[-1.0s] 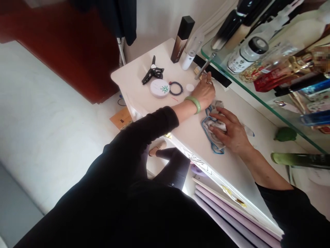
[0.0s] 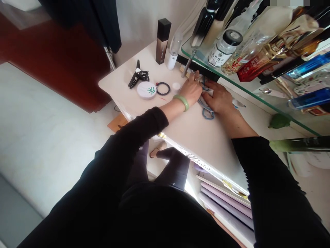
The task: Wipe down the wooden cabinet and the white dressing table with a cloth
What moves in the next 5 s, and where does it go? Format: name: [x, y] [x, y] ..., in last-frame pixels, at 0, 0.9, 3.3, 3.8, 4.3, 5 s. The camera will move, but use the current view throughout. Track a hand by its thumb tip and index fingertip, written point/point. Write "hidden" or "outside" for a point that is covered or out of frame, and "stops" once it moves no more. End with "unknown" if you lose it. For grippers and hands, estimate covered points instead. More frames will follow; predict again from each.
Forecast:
grey cloth with blue trim: [207, 102] [211, 110] [233, 122] stops
white squeeze tube: hidden hidden [216, 81] [213, 78] [230, 88] [223, 117]
left hand: [199, 89]/[198, 84] [206, 79]/[199, 79] [207, 91]/[208, 90] [205, 90]/[208, 95] [209, 89]/[210, 93] [222, 93]/[217, 107]
right hand: [201, 92]/[202, 83] [207, 104]/[208, 92] [224, 93]/[233, 90] [217, 85]/[221, 79] [229, 94]/[231, 83] [230, 123]/[231, 108]

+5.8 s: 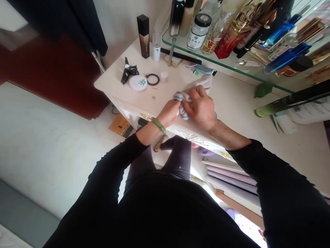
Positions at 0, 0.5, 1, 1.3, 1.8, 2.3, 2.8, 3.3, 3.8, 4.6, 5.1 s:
grey cloth with blue trim: [187, 102] [208, 94] [188, 98] [195, 94] [196, 98] [186, 102] [220, 99] [199, 99] [172, 97] [294, 161] [198, 83]
white squeeze tube: [181, 109] [189, 99] [181, 104] [183, 102] [183, 104] [179, 110] [194, 102] [185, 106] [153, 69] [199, 90] [203, 72]
left hand: [183, 100]/[186, 100] [184, 98]/[193, 96] [183, 97]/[185, 98] [184, 98]/[187, 99] [183, 97]/[190, 98] [185, 103]/[186, 105] [189, 101]/[196, 96] [188, 95]/[196, 96] [142, 73]/[147, 66] [177, 86]/[180, 81] [181, 87]/[182, 79]
right hand: [183, 101]/[183, 94] [205, 91]/[207, 88] [186, 100]/[184, 91] [195, 99]/[192, 88] [199, 97]/[196, 88] [183, 112]/[179, 98] [213, 94]/[217, 91] [189, 83]/[190, 82] [164, 103]/[169, 83] [307, 153]/[313, 135] [181, 93]/[179, 85]

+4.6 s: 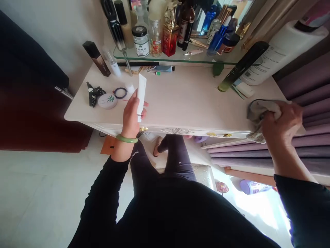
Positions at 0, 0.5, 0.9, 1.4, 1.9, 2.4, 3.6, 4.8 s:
grey cloth with blue trim: [262, 117] [162, 83] [185, 84] [184, 83] [184, 84] [185, 84] [184, 84] [168, 88]
white squeeze tube: [141, 95] [146, 81] [159, 76] [158, 74] stops
round white compact with leaf print: [107, 101] [107, 101] [107, 101] [107, 101] [107, 101] hidden [108, 103] [144, 84]
black hair claw clip: [95, 94] [95, 94] [95, 94] [95, 94] [95, 94] [95, 94] [95, 96] [135, 74]
dark hair tie: [120, 92] [120, 92] [120, 92] [120, 92] [120, 92] [120, 92] [120, 92] [143, 76]
small white jar: [130, 88] [130, 88] [130, 88] [130, 88] [130, 88] [129, 89] [124, 71] [124, 71]
left hand: [139, 94]/[142, 88] [146, 92]/[145, 85] [155, 84]/[155, 78] [153, 80]/[154, 76] [154, 76]/[157, 74] [129, 94]/[129, 83] [109, 108]/[91, 90] [149, 89]/[136, 80]
right hand: [266, 107]/[264, 91] [150, 96]/[147, 90] [190, 87]/[187, 82] [187, 88]/[185, 81] [187, 87]/[186, 82] [186, 87]/[186, 81] [189, 90]/[186, 79] [168, 92]/[162, 88]

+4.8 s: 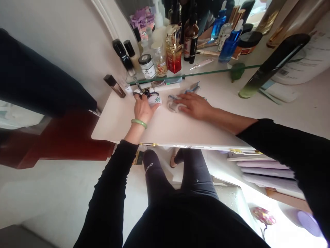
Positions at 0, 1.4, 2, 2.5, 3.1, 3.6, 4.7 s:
grey cloth with blue trim: [178, 102] [226, 115] [213, 111] [204, 90] [239, 116] [244, 116] [243, 118]
tall black and green bottle: [273, 65] hidden [185, 76] [176, 78] stops
small green case: [237, 72] [237, 72] [237, 72] [237, 72] [237, 72] hidden [203, 92]
right hand: [177, 107]/[172, 102] [224, 125]/[214, 114] [210, 122]/[203, 111] [203, 96]/[199, 90] [247, 130]/[239, 119] [246, 129]/[236, 117] [246, 129]/[236, 115]

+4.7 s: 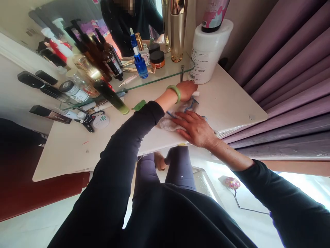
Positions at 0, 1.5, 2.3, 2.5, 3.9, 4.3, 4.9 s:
grey cloth with blue trim: [174, 121] [313, 177] [211, 133] [187, 123] hidden hidden hidden
white and blue packet with thin tools: [194, 94] [133, 128] [129, 131] [128, 131] [135, 127] [146, 123] [122, 127]
left hand: [186, 95]/[193, 93] [135, 124]/[131, 120] [134, 122]/[132, 121] [134, 122]/[132, 122] [138, 121]/[135, 117] [152, 116]/[146, 114] [129, 116]/[126, 119]
right hand: [177, 130]/[171, 119] [291, 185]/[281, 194] unknown

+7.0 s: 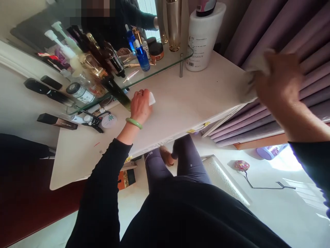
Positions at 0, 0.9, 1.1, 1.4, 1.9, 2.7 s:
grey cloth with blue trim: [256, 77] [161, 84] [165, 88] [156, 97] [166, 87] [167, 79]
white and blue packet with thin tools: [151, 99] [147, 96] [148, 95] [147, 95] [150, 85] hidden
left hand: [147, 104]/[149, 97] [143, 97]/[146, 88] [141, 96]/[146, 87] [141, 95]/[145, 87] [148, 82]/[149, 79] [152, 92]/[148, 81]
right hand: [221, 93]/[213, 80] [156, 83]/[154, 78] [156, 87]/[156, 79] [145, 92]/[140, 86] [159, 88]/[162, 77] [156, 80]/[162, 73]

